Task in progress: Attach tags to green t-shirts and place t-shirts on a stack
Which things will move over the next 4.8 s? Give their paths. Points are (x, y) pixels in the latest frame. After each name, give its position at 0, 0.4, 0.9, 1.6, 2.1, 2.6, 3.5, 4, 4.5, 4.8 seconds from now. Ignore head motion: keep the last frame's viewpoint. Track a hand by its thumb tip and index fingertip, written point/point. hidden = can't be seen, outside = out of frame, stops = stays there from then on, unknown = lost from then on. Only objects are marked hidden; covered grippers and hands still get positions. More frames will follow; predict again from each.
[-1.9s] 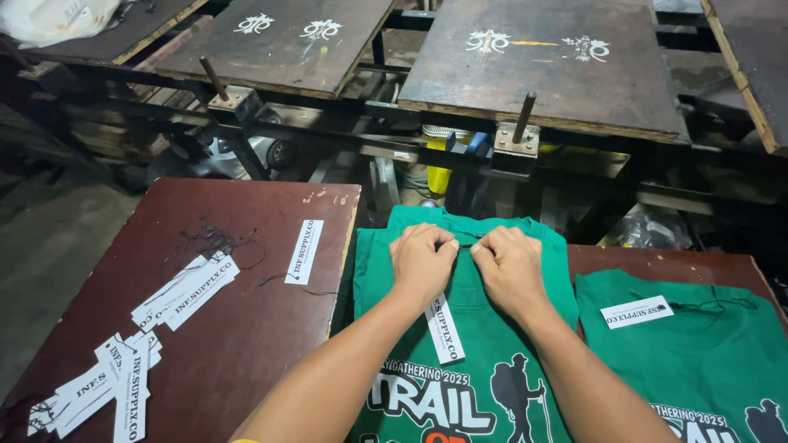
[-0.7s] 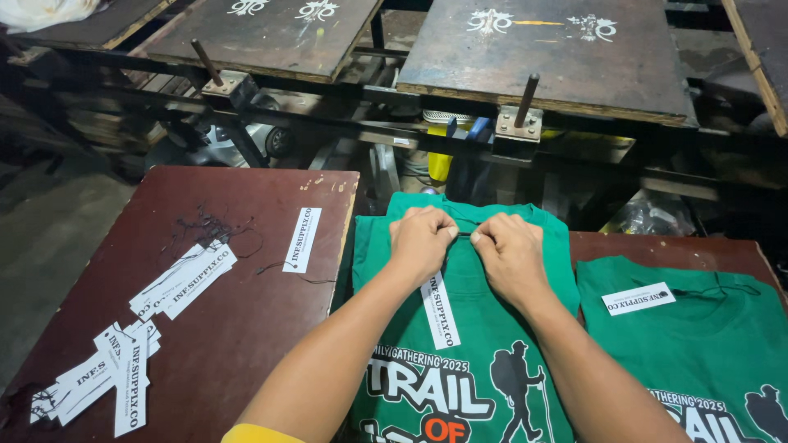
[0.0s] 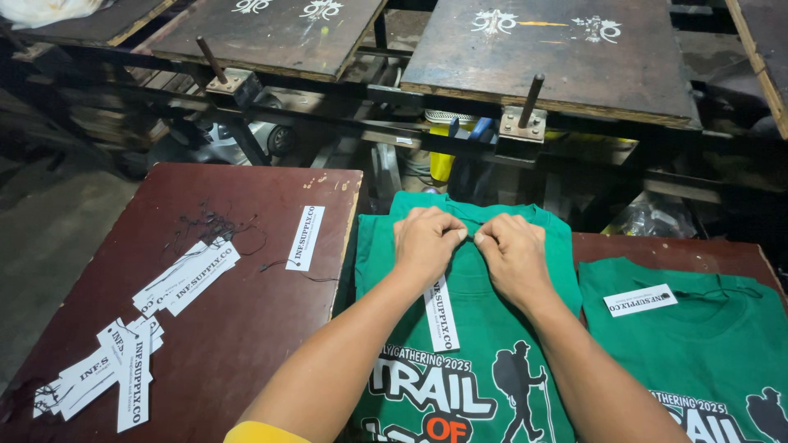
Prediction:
white tag with black string: (440, 313) (440, 309) (440, 310) (439, 310) (439, 310) (440, 311) (448, 301) (443, 307) (447, 283) (450, 277)
left hand: (462, 233)/(464, 232) (457, 232)/(456, 233) (458, 234)/(456, 237) (460, 230)/(460, 234) (459, 236)/(460, 232) (465, 233)/(463, 232) (455, 236)/(456, 228) (456, 233)/(454, 223) (448, 214)/(445, 213) (442, 241)/(443, 239)
right hand: (477, 236)/(483, 243) (479, 235)/(483, 244) (480, 240)/(483, 232) (481, 242)/(486, 235) (481, 241)/(487, 234) (480, 242)/(488, 234) (527, 233)/(524, 231) (511, 245)/(513, 245) (562, 237)/(561, 236) (583, 253)/(582, 252)

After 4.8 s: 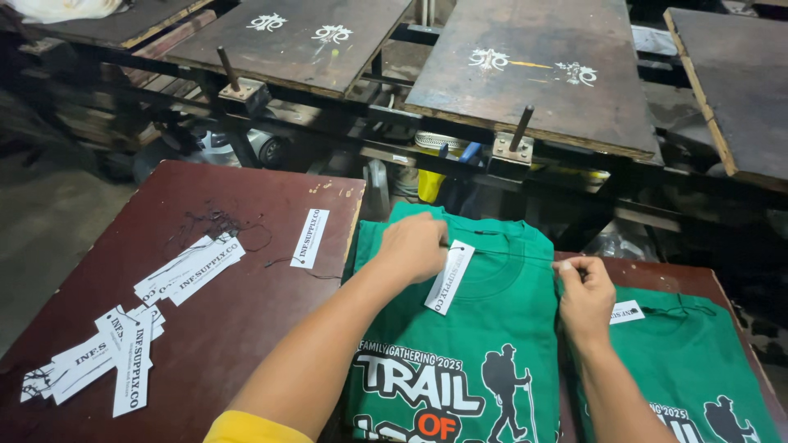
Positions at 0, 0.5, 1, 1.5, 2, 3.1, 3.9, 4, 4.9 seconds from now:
green printed t-shirt: (456, 338) (459, 341) (466, 335) (486, 338) (463, 332) (462, 341) (457, 344) (454, 340) (460, 335)
left hand: (440, 248)/(440, 246) (458, 241)/(457, 228) (476, 244)/(473, 232) (510, 233)/(500, 220) outside/(545, 387) outside/(514, 411) (516, 437)/(524, 394) (513, 417)/(525, 376) outside/(480, 401)
right hand: (565, 266)/(564, 265) (575, 276)/(574, 276) (568, 301)/(570, 292) (570, 335)/(566, 328) (563, 350)/(561, 329) (576, 368)/(569, 348) (592, 375)/(577, 347) (598, 373)/(579, 343) (534, 283)/(549, 252)

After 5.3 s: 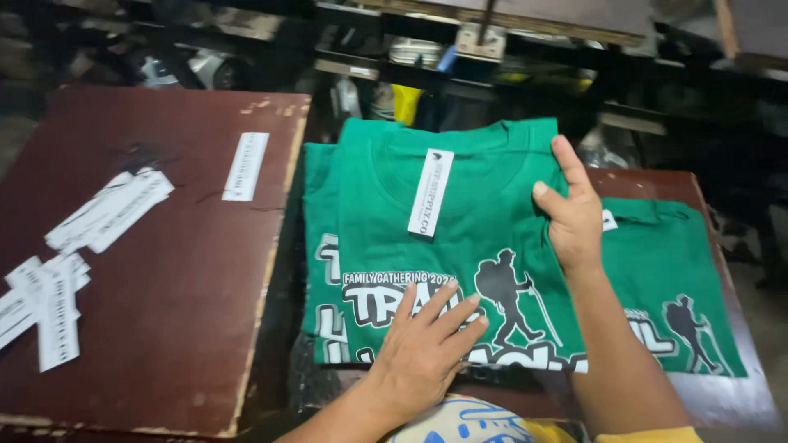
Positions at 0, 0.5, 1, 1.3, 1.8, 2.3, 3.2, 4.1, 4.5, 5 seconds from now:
green printed t-shirt: (456, 246) (614, 259) (622, 272) (624, 275) (627, 277) (627, 273) stops
white tag with black string: (430, 192) (608, 205) (608, 225) (603, 227) (606, 227) stops
white tag with black string: (245, 166) (245, 166) (245, 166) (245, 166) (245, 166) (245, 166) (245, 166) (324, 144) (364, 137) (376, 153)
left hand: (462, 356)/(482, 322) (654, 345)/(664, 324) (648, 351)/(660, 325) (644, 346)/(661, 321) (647, 368)/(657, 333) (617, 285)/(618, 250) (265, 182)/(232, 178) (271, 180)/(274, 172) (324, 177)/(328, 175) (354, 191)/(350, 197)
right hand: (536, 185)/(559, 143) (696, 216)/(716, 181) (697, 234)/(701, 208) (689, 228)/(688, 206) (696, 232)/(702, 203) (626, 232)/(641, 209) (355, 206)/(345, 176) (335, 144)/(341, 134) (359, 198)/(335, 185) (463, 194)/(454, 186)

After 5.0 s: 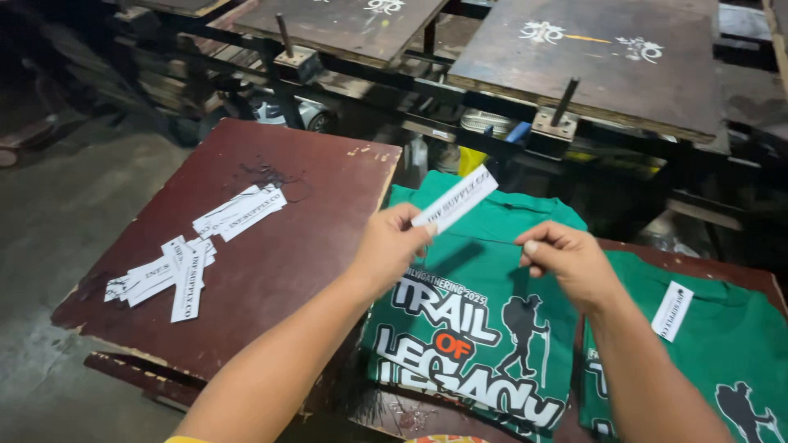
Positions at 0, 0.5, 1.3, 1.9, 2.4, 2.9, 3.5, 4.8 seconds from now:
white tag with black string: (454, 201) (457, 222) (462, 270) (461, 271) (458, 271) (454, 276) (458, 271) (460, 269)
left hand: (434, 227)/(429, 231) (504, 264)/(501, 221) (484, 208)/(478, 209) (496, 198)/(490, 200) (492, 196)/(487, 199) (500, 208)/(495, 208) (491, 199)/(489, 202) (495, 200)/(493, 202)
right hand: (526, 247)/(518, 239) (516, 250)/(511, 239) (512, 221)/(513, 211) (511, 209)/(511, 198) (510, 211)/(513, 203) (521, 205)/(525, 206) (518, 211)/(517, 196) (516, 216)/(524, 206)

